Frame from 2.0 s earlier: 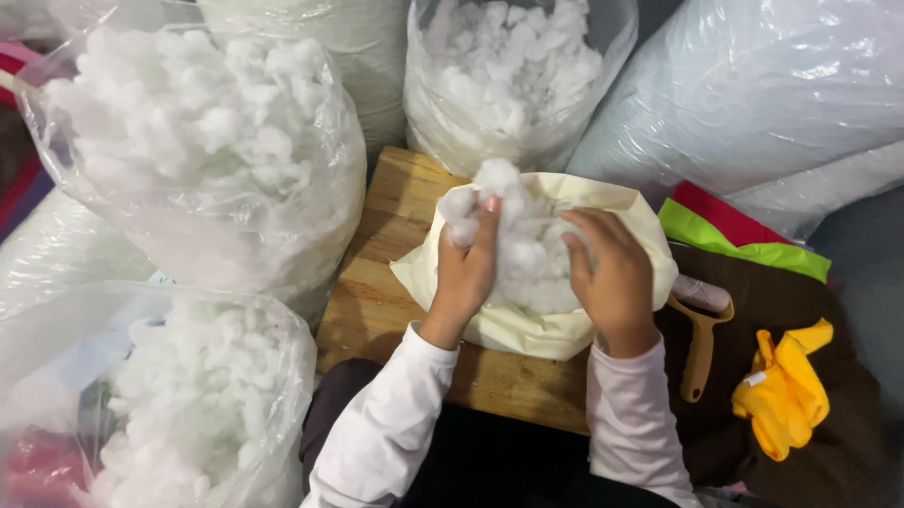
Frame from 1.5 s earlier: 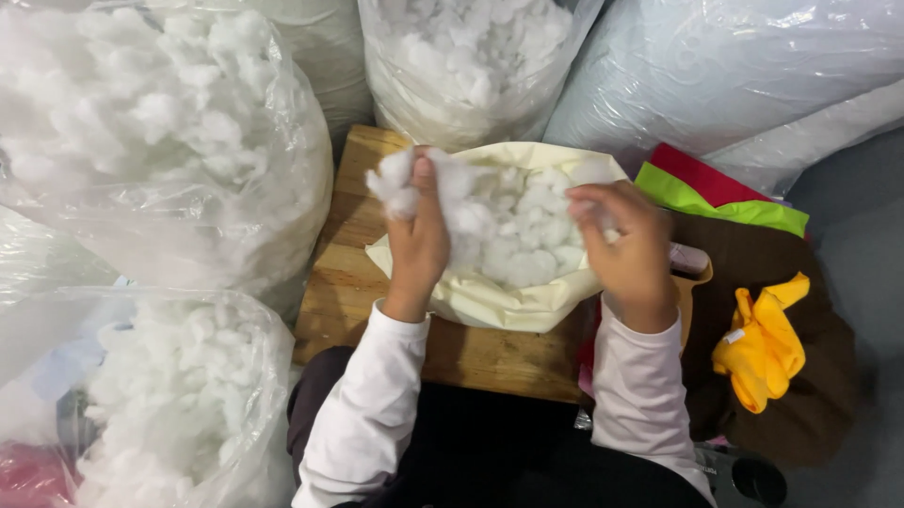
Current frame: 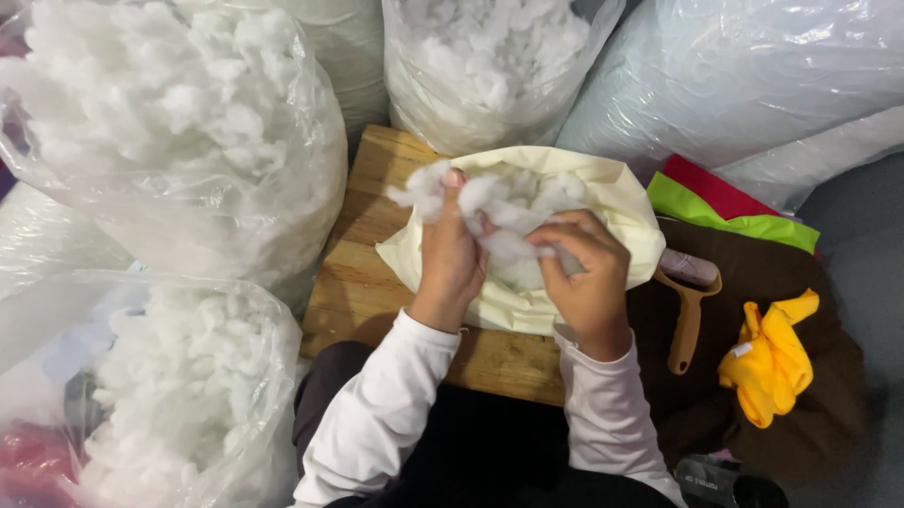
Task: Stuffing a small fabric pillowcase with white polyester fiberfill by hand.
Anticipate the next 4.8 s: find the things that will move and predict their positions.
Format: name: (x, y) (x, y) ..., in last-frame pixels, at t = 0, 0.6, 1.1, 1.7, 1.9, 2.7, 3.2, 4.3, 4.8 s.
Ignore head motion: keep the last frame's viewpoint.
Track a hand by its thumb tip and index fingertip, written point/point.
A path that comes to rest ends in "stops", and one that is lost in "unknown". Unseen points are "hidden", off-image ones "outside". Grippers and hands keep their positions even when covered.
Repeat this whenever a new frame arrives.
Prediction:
cream fabric pillowcase: (528, 240) (528, 240) (528, 240) (528, 240) (540, 235) (539, 255) (537, 257) (527, 239) (527, 239)
handful of white fiberfill: (480, 212) (486, 191) hidden hidden hidden hidden hidden hidden hidden
left hand: (452, 174)/(467, 180) (481, 169)/(490, 154) (505, 231)/(503, 139) (526, 272)/(537, 209) (448, 204)/(410, 173) (457, 210)/(456, 178) (436, 219)/(432, 181) (486, 253)/(489, 217) (524, 250)/(525, 219)
right hand: (541, 242)/(528, 241) (532, 241)/(554, 186) (570, 248)/(554, 213) (683, 238)/(696, 221) (681, 248)/(673, 228) (703, 229)/(688, 211) (694, 232)/(687, 219) (494, 271)/(489, 236) (555, 263)/(551, 243)

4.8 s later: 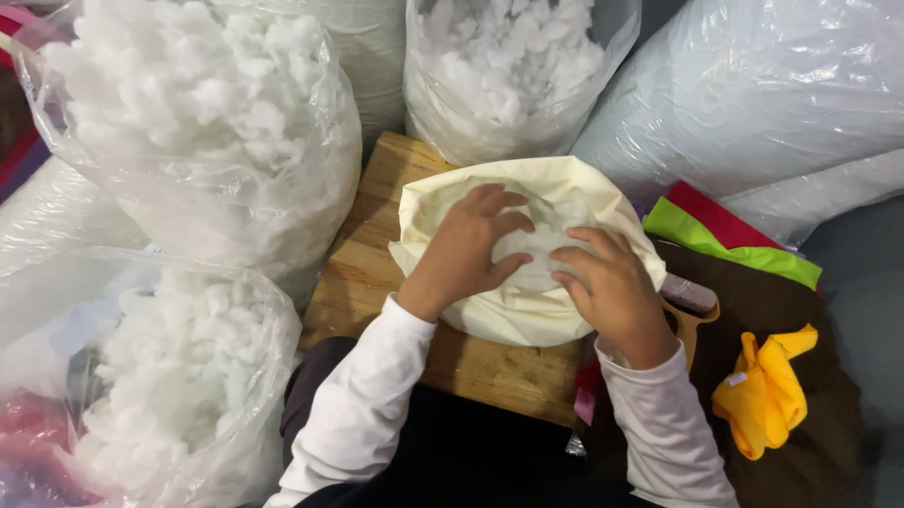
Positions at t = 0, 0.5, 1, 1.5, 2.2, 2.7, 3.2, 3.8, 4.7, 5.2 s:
cream fabric pillowcase: (525, 251) (525, 251) (525, 251) (525, 251) (525, 251) (528, 256) (519, 260) (505, 249) stops
left hand: (525, 260)/(528, 230) (512, 251)/(517, 225) (510, 247)/(509, 225) (516, 210)/(496, 190) (479, 196)/(448, 149) (437, 185)/(443, 169) (395, 205)/(422, 200) (468, 260)/(490, 209) (232, 360)/(190, 324) (227, 424)/(140, 360)
right hand: (555, 275)/(552, 255) (572, 262)/(563, 244) (560, 257)/(563, 230) (564, 276)/(562, 265) (555, 213)/(553, 185) (562, 233)/(556, 225) (620, 258)/(636, 226) (493, 306)/(503, 237) (245, 348)/(237, 341) (244, 367)/(223, 369)

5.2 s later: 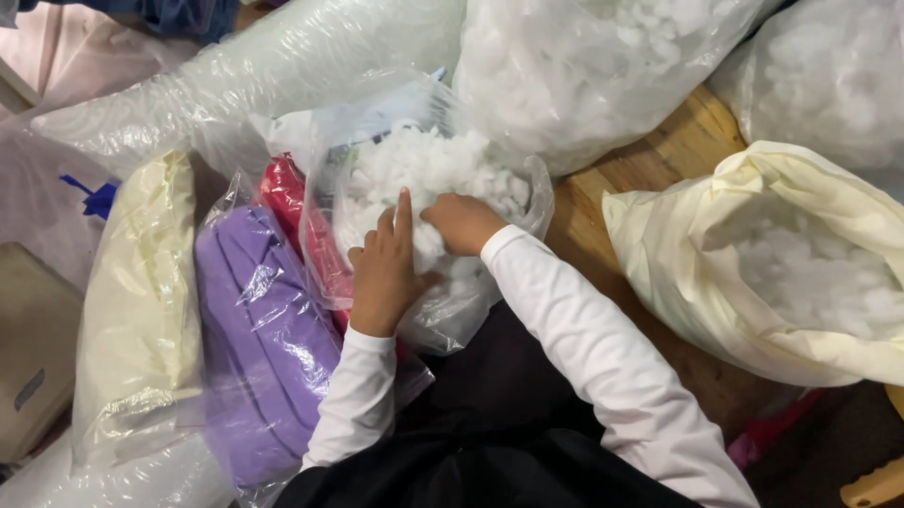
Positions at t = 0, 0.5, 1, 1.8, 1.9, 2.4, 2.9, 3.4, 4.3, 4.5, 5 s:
handful of white fiberfill: (427, 240) (462, 176) (449, 191) outside (881, 227) (811, 172) outside outside outside (880, 239) hidden
left hand: (438, 283)/(404, 192) (462, 186)/(421, 139) (383, 196)/(357, 166) outside outside (847, 139)/(844, 131) outside outside (880, 250)/outside (860, 244)/outside (800, 270)/(821, 257)
right hand: (450, 238)/(432, 230) (473, 176)/(478, 135) (521, 194)/(558, 185) (867, 287)/outside (874, 311)/outside (774, 307)/(782, 287) outside outside outside outside outside

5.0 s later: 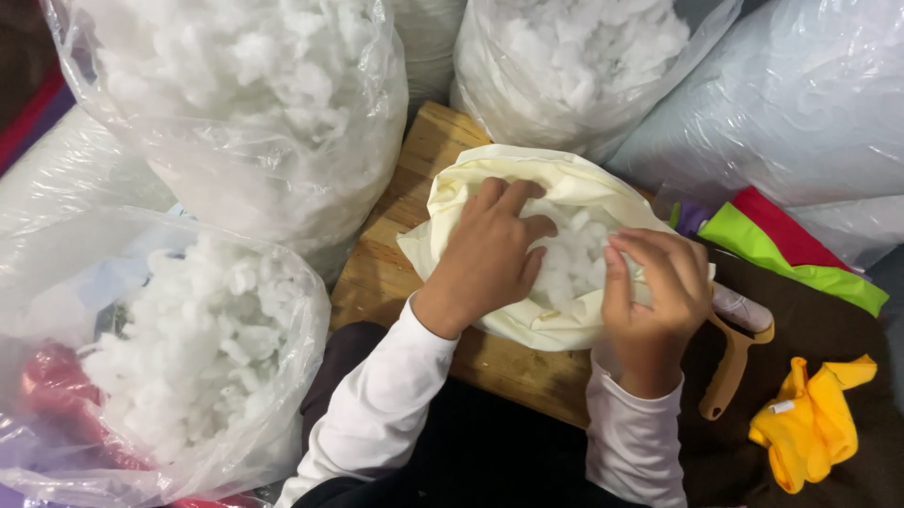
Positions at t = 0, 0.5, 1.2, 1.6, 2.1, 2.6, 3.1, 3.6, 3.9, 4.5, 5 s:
handful of white fiberfill: hidden hidden (195, 326) (301, 283) (499, 194) (453, 165) (543, 212) (458, 181) (493, 181) (529, 197) (468, 165)
left hand: (539, 254)/(550, 236) (398, 265)/(427, 231) (143, 353)/(119, 324) (344, 394)/(183, 228) (544, 216)/(529, 151) (502, 203)/(498, 159) (540, 223)/(540, 194) (469, 170)/(452, 159) (492, 188)/(479, 164) (533, 212)/(533, 187) (477, 191)/(475, 162)
right hand: (607, 241)/(610, 236) (465, 324)/(470, 316) (194, 351)/(203, 327) (275, 308)/(279, 281) (558, 270)/(619, 206) (618, 237)/(657, 231) (560, 283)/(615, 218) (622, 261)/(618, 230) (566, 248)/(553, 244) (532, 245)/(534, 243) (493, 256)/(485, 219)

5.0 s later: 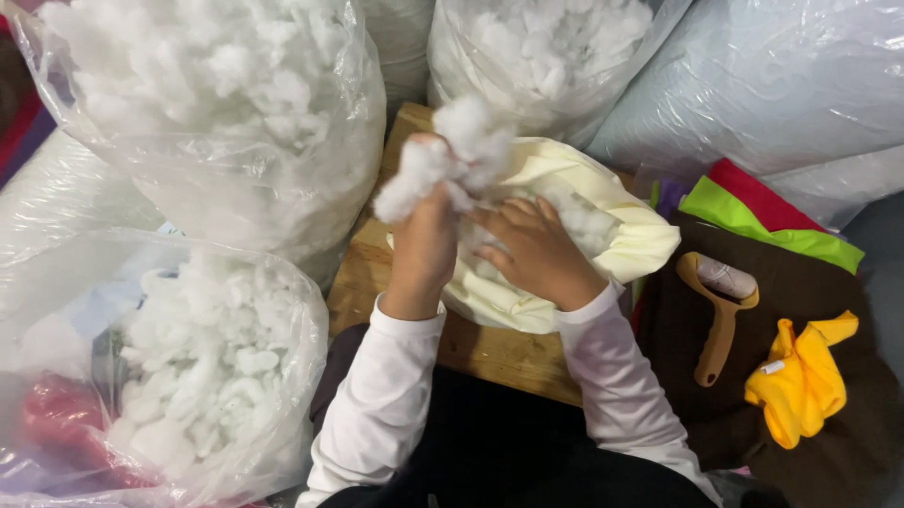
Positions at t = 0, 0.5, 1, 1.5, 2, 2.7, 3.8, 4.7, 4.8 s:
handful of white fiberfill: (445, 158) (520, 210) (505, 204) (506, 188) (584, 201) hidden hidden hidden hidden
left hand: (456, 182)/(451, 154) (528, 207)/(538, 207) (515, 212)/(533, 190) (517, 194)/(519, 149) (514, 190)/(542, 179) (545, 275)/(568, 213) (509, 245)/(522, 229) (533, 221)/(533, 217) (540, 234)/(540, 229)
right hand: (479, 247)/(468, 211) (577, 214)/(571, 210) (626, 207)/(614, 181) (584, 216)/(587, 183) (651, 206)/(649, 199) (598, 247)/(601, 218) (577, 207)/(577, 184) (634, 274)/(638, 263) (588, 257)/(601, 238)

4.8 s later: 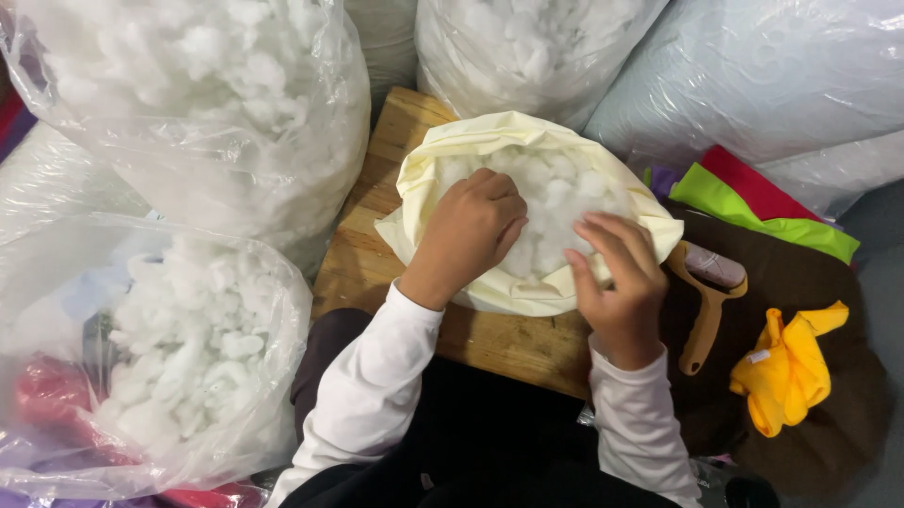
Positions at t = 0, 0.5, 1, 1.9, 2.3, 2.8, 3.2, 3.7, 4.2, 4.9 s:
handful of white fiberfill: hidden hidden hidden hidden hidden (115, 369) (82, 389) (374, 201) (431, 166) (406, 151)
left hand: (519, 218)/(519, 214) (503, 228)/(513, 189) (477, 236)/(488, 206) (233, 410)/(176, 373) (273, 403)/(248, 369) (182, 381)/(11, 351) (33, 401)/(58, 375) (346, 171)/(357, 150) (431, 114)/(444, 103) (410, 114)/(424, 101)
right hand: (563, 242)/(576, 223) (560, 252)/(561, 218) (502, 288)/(500, 285) (241, 322)/(158, 289) (302, 279)/(265, 281) (163, 408)/(148, 364) (160, 411)/(80, 336) (383, 292)/(396, 193) (592, 206)/(623, 173) (534, 198)/(528, 187)

